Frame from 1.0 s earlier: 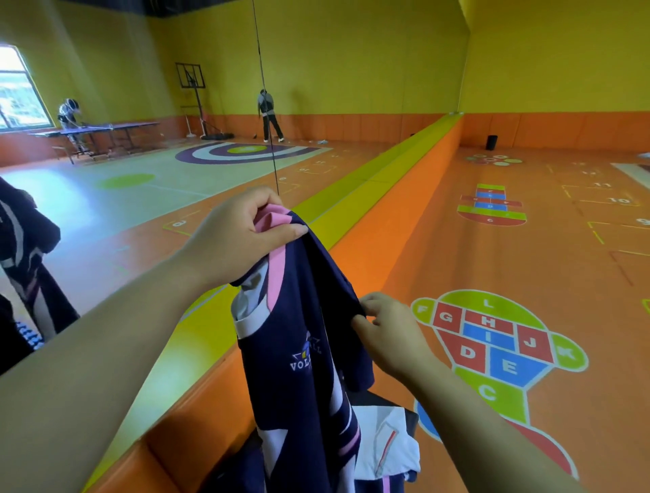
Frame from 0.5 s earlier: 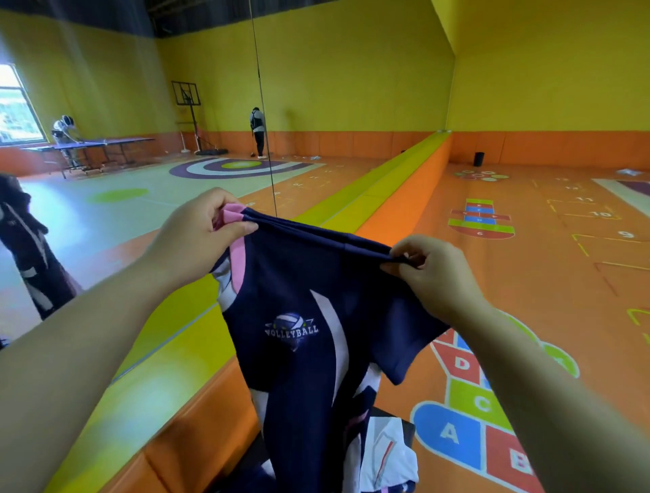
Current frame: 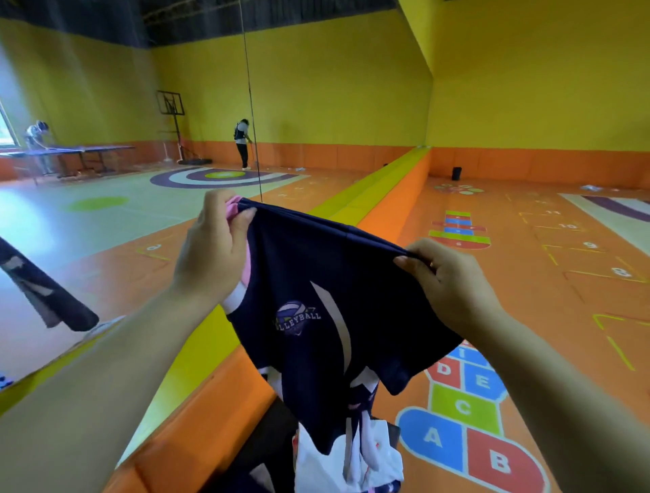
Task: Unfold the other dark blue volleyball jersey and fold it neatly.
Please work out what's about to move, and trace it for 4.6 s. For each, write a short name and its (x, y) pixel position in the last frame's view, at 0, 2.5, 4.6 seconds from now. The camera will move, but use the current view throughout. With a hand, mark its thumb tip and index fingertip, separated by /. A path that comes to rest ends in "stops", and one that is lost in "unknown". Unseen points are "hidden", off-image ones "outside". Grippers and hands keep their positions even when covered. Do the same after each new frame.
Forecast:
dark blue volleyball jersey with pink collar: (330, 315) outside (304, 353)
left hand: (249, 209)/(233, 195) outside (285, 320)/(275, 318)
right hand: (397, 257)/(399, 266) outside (343, 320)/(329, 319)

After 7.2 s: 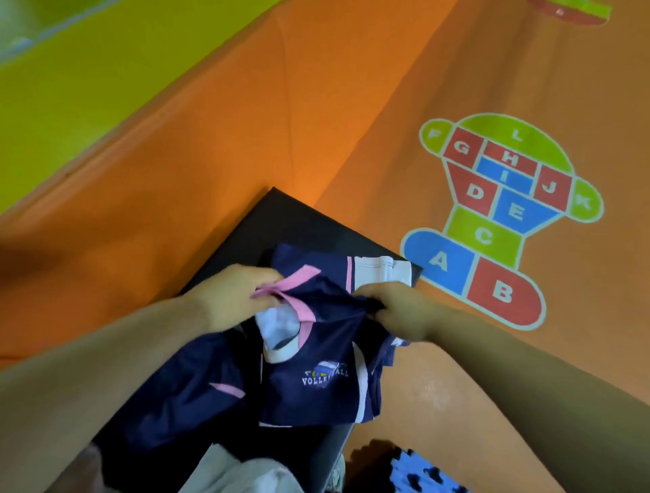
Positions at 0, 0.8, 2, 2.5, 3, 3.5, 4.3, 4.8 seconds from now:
dark blue volleyball jersey with pink collar: (320, 346) (325, 331) (323, 369) (327, 347) (328, 313) (330, 313) (334, 296) (340, 298)
left hand: (277, 301)/(281, 284) (277, 404)/(269, 385) (258, 440)/(269, 427) (273, 352)/(272, 349) (295, 281)/(281, 262) (291, 315)/(265, 313) (297, 297)/(277, 279) (291, 308)/(283, 291)
right hand: (378, 308)/(347, 301) (364, 405)/(368, 381) (390, 469)/(372, 430) (374, 360)/(374, 357) (370, 283)/(386, 275) (360, 328)/(393, 323) (368, 298)/(369, 291) (384, 302)/(396, 309)

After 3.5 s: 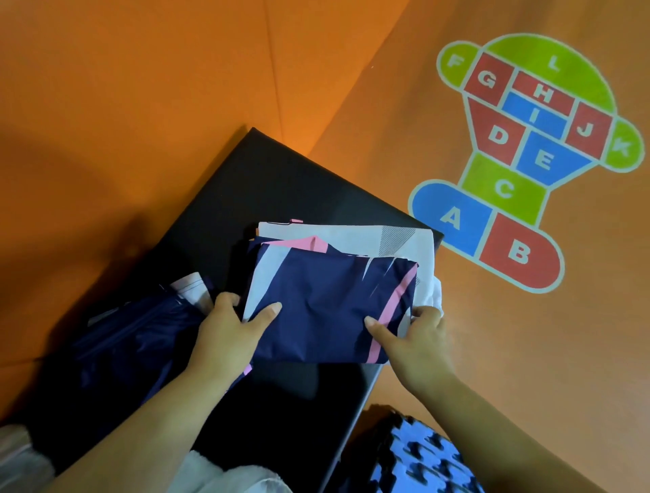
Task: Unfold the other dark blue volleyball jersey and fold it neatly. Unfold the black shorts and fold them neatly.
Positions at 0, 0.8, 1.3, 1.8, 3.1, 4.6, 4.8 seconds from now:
dark blue volleyball jersey with pink collar: (327, 303) (332, 282) (340, 280) stops
left hand: (277, 303)/(244, 298) (282, 285)/(254, 260) (275, 296)/(264, 273) (151, 479)/(146, 481) outside unknown
right hand: (367, 319)/(408, 310) (379, 284)/(380, 273) (399, 285)/(414, 293) (367, 397)/(383, 382) outside unknown

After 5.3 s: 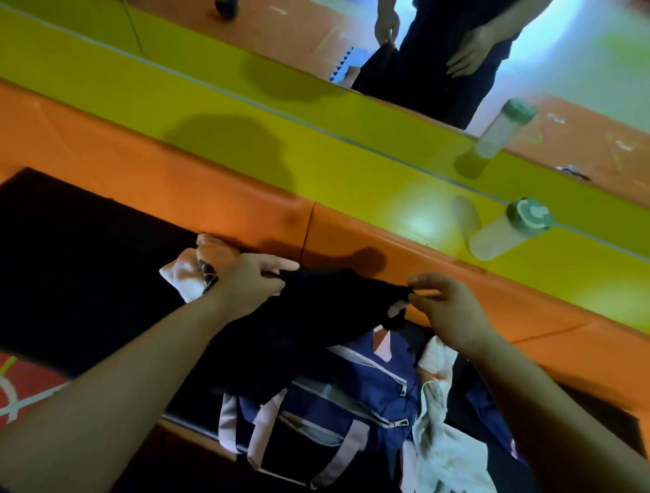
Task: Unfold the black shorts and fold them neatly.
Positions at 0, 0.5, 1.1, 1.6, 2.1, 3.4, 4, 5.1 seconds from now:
black shorts with white logo: (300, 325) (400, 330) (621, 336) outside outside outside outside outside
left hand: (283, 281)/(299, 265) (434, 215)/(483, 202) (490, 232)/(500, 233) (527, 251)/(639, 240) (541, 212)/(559, 212) outside/(611, 213) (622, 264)/(587, 247) outside
right hand: (409, 297)/(404, 288) (467, 233)/(482, 256) outside outside outside unknown

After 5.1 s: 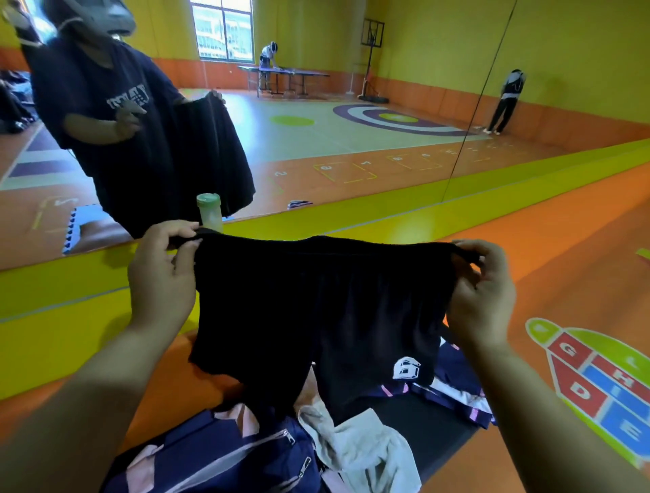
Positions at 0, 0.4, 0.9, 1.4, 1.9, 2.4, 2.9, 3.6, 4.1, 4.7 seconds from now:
black shorts with white logo: (320, 320) (320, 322) (314, 341) (302, 335) (337, 323) (346, 346) (382, 362) (409, 327) (384, 394) (377, 376)
left hand: (195, 237)/(201, 230) (227, 192)/(233, 181) (312, 236)/(319, 235) (315, 233)/(323, 230) (298, 302)/(277, 283) (324, 289)/(292, 276) (357, 315)/(360, 293) (374, 360)/(389, 335) (363, 449)/(373, 441) (362, 356)/(353, 335)
right hand: (453, 256)/(454, 242) (438, 210)/(441, 191) (335, 231)/(336, 219) (334, 241)/(338, 236) (374, 239)/(383, 237) (389, 289)/(402, 258) (432, 321)/(433, 310) (454, 362)/(449, 351) (425, 466)/(424, 453) (406, 358)/(414, 346)

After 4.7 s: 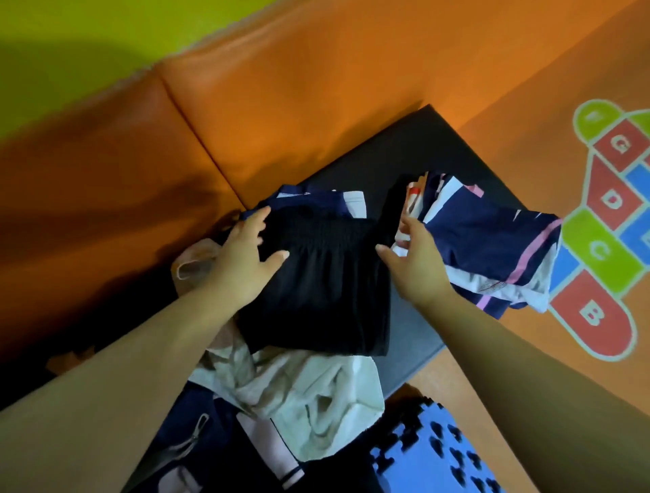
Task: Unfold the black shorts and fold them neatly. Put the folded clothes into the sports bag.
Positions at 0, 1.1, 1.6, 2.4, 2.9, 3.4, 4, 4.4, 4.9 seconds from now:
black shorts with white logo: (317, 285) (318, 286) (322, 263) (319, 270) (313, 291) (306, 276) (298, 254) (272, 247) (272, 247)
left hand: (286, 250)/(267, 206) (269, 302)/(279, 295) (293, 241)/(265, 222) (268, 258)/(248, 267) (260, 269)/(249, 275) (250, 260)/(251, 249) (264, 246)/(246, 237) (381, 246)/(385, 233) (402, 235)/(398, 218)
right hand: (377, 244)/(397, 215) (374, 318)/(367, 304) (382, 248)/(393, 241) (353, 266)/(373, 258) (345, 279)/(352, 279) (350, 274)/(349, 261) (372, 247)/(380, 239) (457, 264)/(467, 248) (452, 236)/(445, 218)

